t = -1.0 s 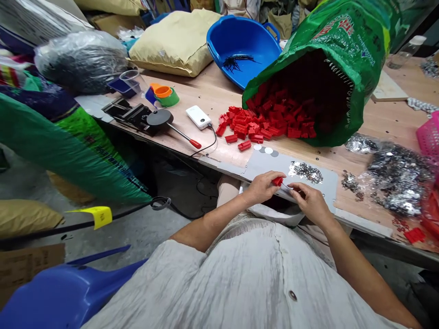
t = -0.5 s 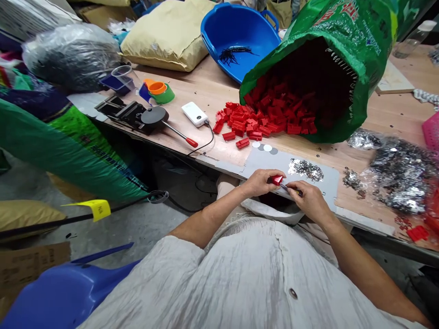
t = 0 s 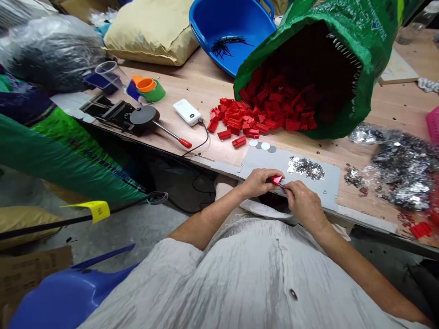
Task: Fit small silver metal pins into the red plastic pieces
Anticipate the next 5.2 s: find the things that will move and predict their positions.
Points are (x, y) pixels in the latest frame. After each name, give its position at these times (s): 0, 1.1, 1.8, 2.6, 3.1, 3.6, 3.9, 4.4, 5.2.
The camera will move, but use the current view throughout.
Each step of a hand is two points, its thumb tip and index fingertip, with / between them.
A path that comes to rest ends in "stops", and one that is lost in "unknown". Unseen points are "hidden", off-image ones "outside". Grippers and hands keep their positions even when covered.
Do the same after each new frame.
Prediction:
red plastic piece: (276, 180) (281, 193) (270, 202) hidden hidden hidden hidden hidden hidden
red plastic piece: (239, 142) (239, 142) (239, 142) (239, 143) (241, 143) (256, 162) (261, 171) (277, 183) (288, 190)
small yellow-handled screwdriver: (284, 187) (294, 194) (323, 190) (351, 178) (352, 179) (355, 177) (353, 179) (339, 184) (335, 185)
left hand: (276, 186)/(284, 179) (280, 184)/(282, 189) (272, 200)/(267, 198) (241, 154)/(239, 144) (240, 146)/(240, 146) (256, 166)/(252, 161) (269, 176)/(260, 167) (282, 192)/(279, 175) (288, 194)/(293, 177)
right hand: (287, 189)/(283, 189) (293, 197)/(284, 187) (321, 193)/(315, 187) (349, 180)/(349, 181) (347, 181)/(348, 181) (355, 179)/(352, 178) (351, 181)/(350, 180) (335, 185)/(332, 187) (330, 184)/(329, 184)

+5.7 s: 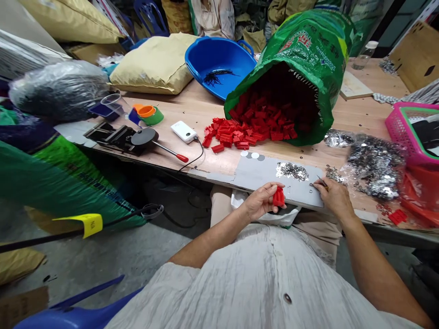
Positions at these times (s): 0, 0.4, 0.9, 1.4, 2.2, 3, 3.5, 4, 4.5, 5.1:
red plastic piece: (279, 196) (284, 201) (282, 208) (281, 198) (276, 199) (278, 203) (278, 209) (278, 195) (277, 199) (263, 184)
small yellow-handled screwdriver: (320, 184) (304, 191) (304, 193) (307, 191) (290, 193) (296, 191) (292, 195) (296, 192) (294, 195) (290, 170)
left hand: (278, 187)/(283, 188) (295, 193)/(292, 196) (293, 194)/(293, 199) (280, 194)/(290, 184) (274, 187)/(278, 191) (278, 189)/(281, 195) (284, 195)/(284, 202) (285, 202)/(285, 191) (281, 205)/(282, 196) (264, 189)/(263, 176)
right hand: (316, 184)/(315, 185) (301, 192)/(299, 192) (297, 196)/(297, 195) (300, 195)/(300, 190) (286, 194)/(281, 193) (289, 194)/(285, 193) (281, 201)/(291, 201) (284, 193)/(290, 192) (283, 200)/(283, 193) (287, 171)/(285, 172)

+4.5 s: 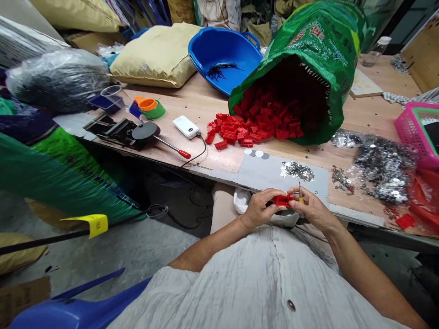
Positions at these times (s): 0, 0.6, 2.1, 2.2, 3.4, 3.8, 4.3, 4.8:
red plastic piece: (283, 200) (268, 183) (270, 181) (270, 182) (269, 183) (264, 178) stops
small yellow-handled screwdriver: (300, 196) (296, 169) (285, 185) (285, 185) (288, 182) (285, 183) (279, 186) (278, 184)
left hand: (287, 207)/(288, 197) (269, 188)/(268, 176) (271, 184)/(271, 171) (271, 184)/(272, 171) (274, 189)/(271, 178) (269, 185)/(269, 173) (271, 186)/(274, 174) (271, 186)/(273, 175)
right hand: (289, 201)/(288, 194) (292, 171)/(290, 171) (277, 189)/(275, 190) (278, 189)/(275, 190) (279, 186)/(279, 184) (284, 186)/(276, 180) (280, 187)/(274, 185) (279, 186)/(274, 184)

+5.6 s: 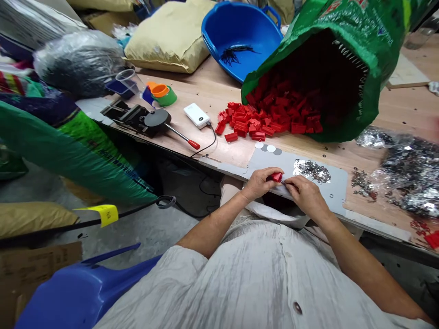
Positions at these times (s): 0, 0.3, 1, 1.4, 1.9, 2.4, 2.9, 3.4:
red plastic piece: (276, 176) (276, 180) (285, 193) (284, 193) (283, 195) (273, 201) hidden hidden
small yellow-handled screwdriver: (287, 184) (302, 185) (298, 193) (297, 191) (293, 195) (364, 192) (361, 191) hidden
left hand: (282, 184)/(284, 174) (283, 187)/(282, 176) (282, 184)/(286, 188) (281, 186)/(280, 190) (282, 192)/(274, 196) (281, 207)/(279, 201) (284, 199)/(286, 194) (259, 141)/(262, 133)
right hand: (288, 185)/(284, 184) (301, 187)/(295, 181) (296, 196)/(287, 187) (300, 194)/(296, 194) (291, 197)/(291, 204) (358, 193)/(355, 191) (360, 191)/(357, 191) (359, 195)/(356, 195)

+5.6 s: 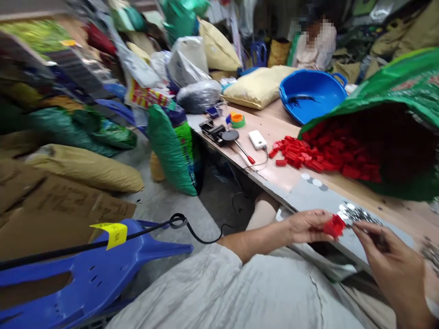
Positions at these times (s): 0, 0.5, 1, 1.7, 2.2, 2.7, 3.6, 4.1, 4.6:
red plastic piece: (334, 226) (338, 228) (338, 229) (340, 235) (338, 241) (349, 235) (337, 237) (332, 222) (331, 221)
small yellow-handled screwdriver: (367, 232) (367, 231) (365, 235) (362, 239) (369, 240) (374, 241) (367, 250) (368, 220) (361, 218)
left hand: (333, 217)/(336, 224) (337, 218)/(338, 222) (337, 219)/(338, 223) (343, 225)/(341, 228) (346, 231)/(342, 232) (351, 238)/(352, 231) (337, 243)/(338, 233) (331, 225)/(333, 212) (332, 224)/(332, 212)
right hand: (357, 231)/(357, 226) (358, 228)/(356, 226) (355, 233)/(351, 229) (356, 237)/(348, 234) (348, 237)/(355, 240) (355, 237)/(364, 243) (351, 246)/(345, 236) (365, 221)/(359, 217) (363, 220)/(356, 216)

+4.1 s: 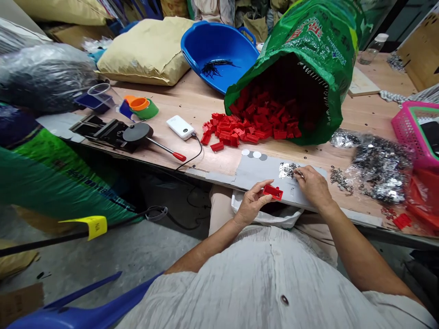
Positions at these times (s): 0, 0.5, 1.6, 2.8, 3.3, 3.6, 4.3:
small yellow-handled screwdriver: (299, 174) (295, 174) (295, 173) (285, 198) (300, 194) (287, 193) (279, 191)
left hand: (273, 196)/(273, 181) (273, 195)/(272, 181) (273, 196)/(272, 181) (275, 188)/(277, 175) (278, 195)/(279, 182) (276, 196)/(270, 182) (272, 192)/(277, 183)
right hand: (297, 176)/(293, 174) (296, 176)/(291, 174) (292, 175)/(292, 175) (287, 199)/(278, 202) (286, 201)/(287, 193) (289, 197)/(281, 191) (282, 193)/(277, 192)

